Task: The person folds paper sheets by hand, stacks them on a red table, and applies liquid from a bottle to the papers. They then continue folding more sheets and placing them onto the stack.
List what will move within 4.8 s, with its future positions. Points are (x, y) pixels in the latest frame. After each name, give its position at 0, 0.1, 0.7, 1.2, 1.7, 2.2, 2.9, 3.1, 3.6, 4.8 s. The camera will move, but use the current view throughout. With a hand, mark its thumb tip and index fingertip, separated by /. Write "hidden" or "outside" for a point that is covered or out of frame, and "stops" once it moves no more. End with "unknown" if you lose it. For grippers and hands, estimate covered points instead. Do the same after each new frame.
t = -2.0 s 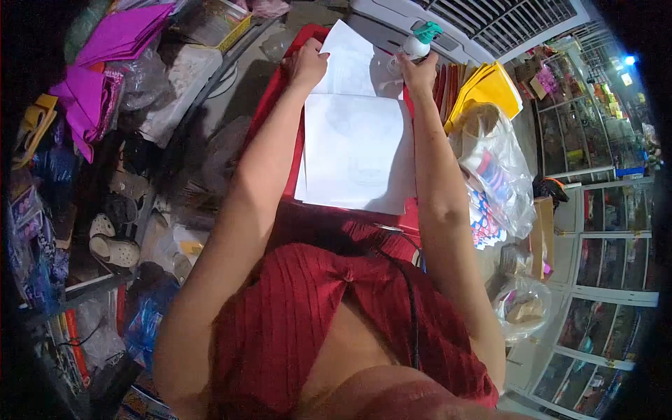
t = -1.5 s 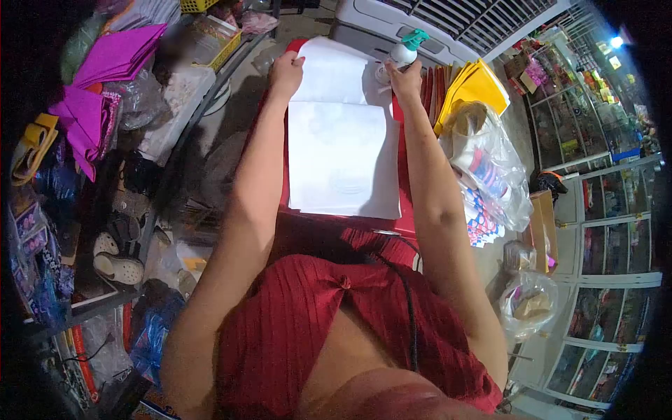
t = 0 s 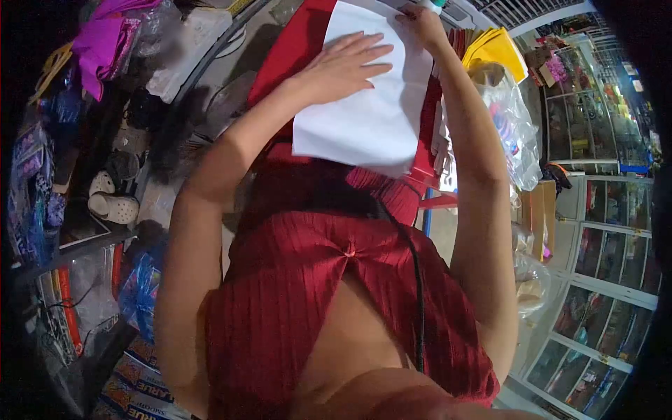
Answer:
white paper sheet with printed figure: (365, 94) (359, 100) (353, 111) stops
white spray bottle with green trigger: (432, 5) hidden hidden hidden hidden hidden hidden (423, 28) stops
left hand: (367, 83)/(387, 60) (366, 92)/(382, 72) (369, 105)/(374, 82) (334, 94)/(338, 67) (322, 103)/(314, 58) (320, 105)/(308, 59) (325, 104)/(328, 77) (341, 97)/(344, 82) (354, 78)/(363, 66) (357, 76)/(368, 60)
right hand: (399, 14)/(399, 10) (401, 13)/(400, 9) (379, 105)/(370, 84) (376, 113)/(368, 91) (379, 106)/(369, 87) (380, 107)/(370, 88) (381, 108)/(370, 88) (380, 107)/(369, 87) (373, 94)/(372, 85) (375, 53)/(376, 45)

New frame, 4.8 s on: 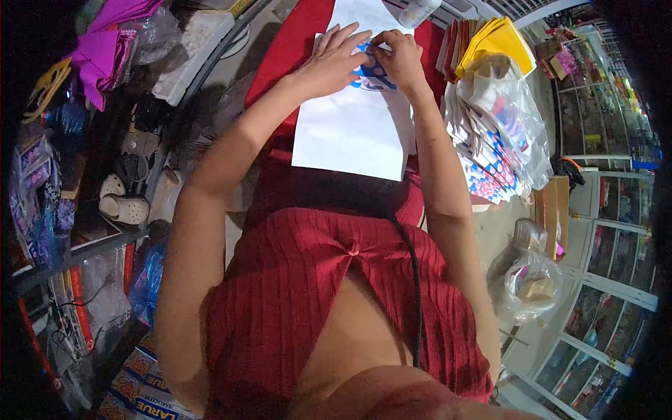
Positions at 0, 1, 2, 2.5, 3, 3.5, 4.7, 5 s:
left hand: (356, 73)/(366, 56) (352, 75)/(360, 48) (343, 96)/(355, 68) (286, 90)/(280, 53) (355, 124)/(357, 98) stops
right hand: (373, 48)/(375, 40) (395, 173)/(386, 145) (387, 94)/(394, 92) (390, 84)/(396, 82) (395, 84)/(408, 76) (405, 86)/(415, 81) (402, 81)/(408, 76) (402, 81)/(408, 76)

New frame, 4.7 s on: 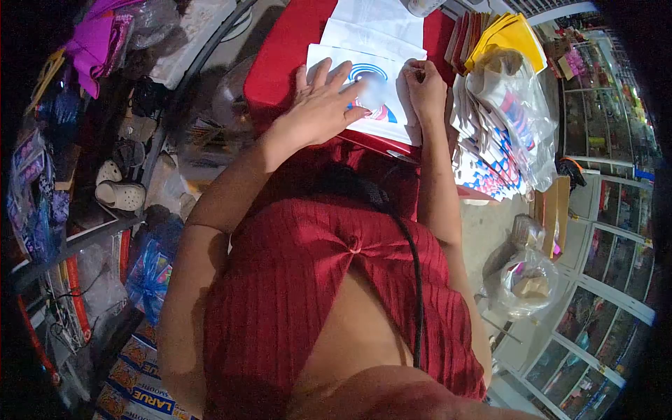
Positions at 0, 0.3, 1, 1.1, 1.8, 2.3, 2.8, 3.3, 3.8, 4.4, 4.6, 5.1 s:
white paper sheet with printed figure: (364, 91) (365, 92) (367, 91) (368, 89) (369, 78) (361, 62) (362, 77) (359, 80) (364, 81) (314, 77) (211, 75) (76, 168)
left hand: (362, 111)/(363, 81) (362, 110)/(363, 80) (361, 111)/(363, 80) (359, 112)/(360, 81) (358, 113)/(360, 84) (363, 113)/(362, 81) (326, 107)/(333, 77) (312, 103)/(315, 72) (335, 64)/(323, 38) (263, 55)/(263, 50) (156, 90)/(156, 86) (53, 225)/(53, 223)
right hand: (409, 70)/(415, 65) (409, 70)/(416, 65) (403, 77)/(412, 64) (389, 83)/(397, 65) (368, 104)/(376, 77) (367, 111)/(371, 86) (403, 124)/(406, 99) (408, 127)/(408, 99) (411, 129)/(406, 100) (371, 87)/(384, 51) (265, 46)/(269, 16) (107, 111)/(108, 99)

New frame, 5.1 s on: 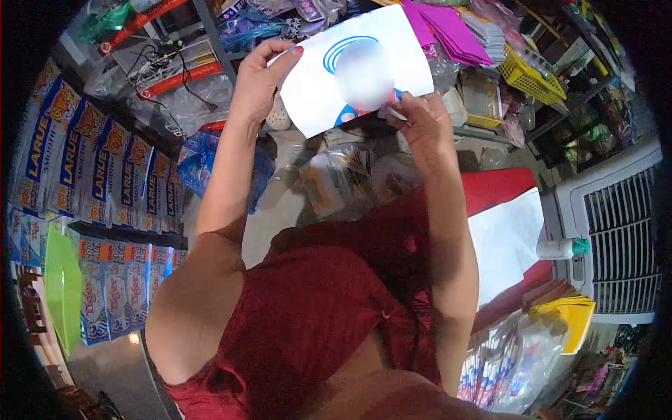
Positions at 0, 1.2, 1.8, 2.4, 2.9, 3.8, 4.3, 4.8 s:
white paper sheet with printed figure: (355, 71) (377, 81) (416, 173) (488, 358) outside (538, 410) (495, 372) (504, 376)
clear plastic bag with printed papers: (533, 362) (533, 362) (533, 362) (533, 362) (529, 381) (528, 370) (533, 374) (537, 375)
left hand: (302, 51)/(299, 50) (342, 65)/(349, 65) (396, 147)/(400, 150) (509, 310)/(518, 307) (544, 362)/(548, 354) (564, 357)/(561, 352) (577, 365)/(574, 357) (586, 369)/(583, 362)
right hand: (407, 92)/(406, 85) (414, 103)/(410, 107) (438, 220)/(439, 182) (469, 384)/(489, 372) outside outside/(527, 415) (480, 403)/(499, 391) (492, 404)/(507, 393)

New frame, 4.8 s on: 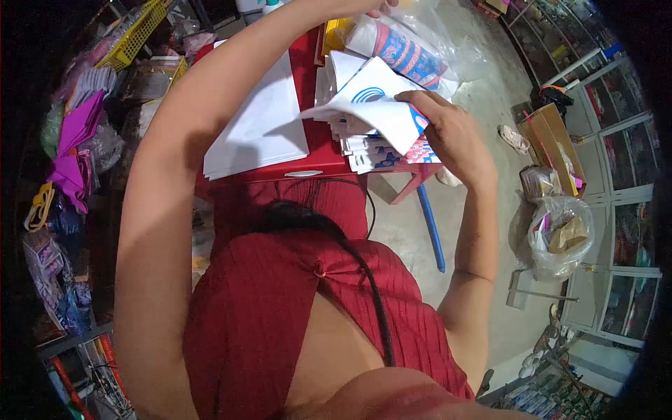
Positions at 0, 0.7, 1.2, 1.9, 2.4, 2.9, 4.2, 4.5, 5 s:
white paper sheet with printed figure: (373, 105) (392, 121) (404, 112) (373, 85) hidden hidden hidden hidden hidden
white paper sheet with printed figure: (262, 122) (262, 122) (262, 122) (262, 122) (262, 122) (262, 122) (262, 122) (265, 100) (264, 101)
white spray bottle with green trigger: (272, 5) (272, 5) (272, 5) (272, 5) (272, 5) (272, 5) (271, 22) stops
left hand: outside outside outside outside (235, 32)/(236, 28) (228, 62)/(210, 57) (231, 67)/(217, 63) (231, 64)/(221, 59) (232, 63)/(222, 54)
right hand: (420, 122)/(404, 99) (442, 129)/(422, 102) (436, 133)/(417, 96) (365, 109)/(397, 87) (370, 110)/(384, 91) (290, 36)/(300, 27) (268, 22)/(284, 5) stops

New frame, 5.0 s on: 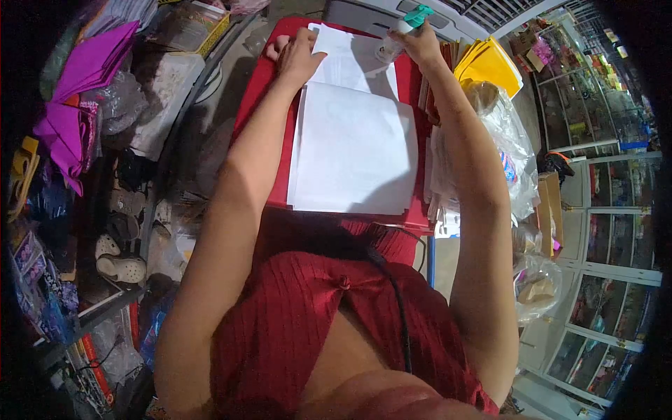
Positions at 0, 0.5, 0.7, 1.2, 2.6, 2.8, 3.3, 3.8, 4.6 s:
white paper sheet with printed figure: (352, 120) (344, 116) (338, 117) (334, 121) (355, 198) (348, 183) (333, 189) (331, 189) (335, 198)
left hand: (323, 57)/(315, 40) (304, 42)/(303, 37) (295, 37)/(296, 34) (293, 32)/(293, 30) (352, 192)/(356, 159) (349, 190)/(350, 157) (340, 182)/(343, 158) (330, 179)/(333, 150) (322, 199)/(322, 162)
right hand: (390, 33)/(406, 22) (390, 31)/(406, 22) (389, 30)/(406, 22) (397, 32)/(407, 31) (394, 73)/(399, 65) (392, 85)/(399, 78) (360, 201)/(347, 181) (351, 199)/(343, 168) (348, 213)/(347, 165)

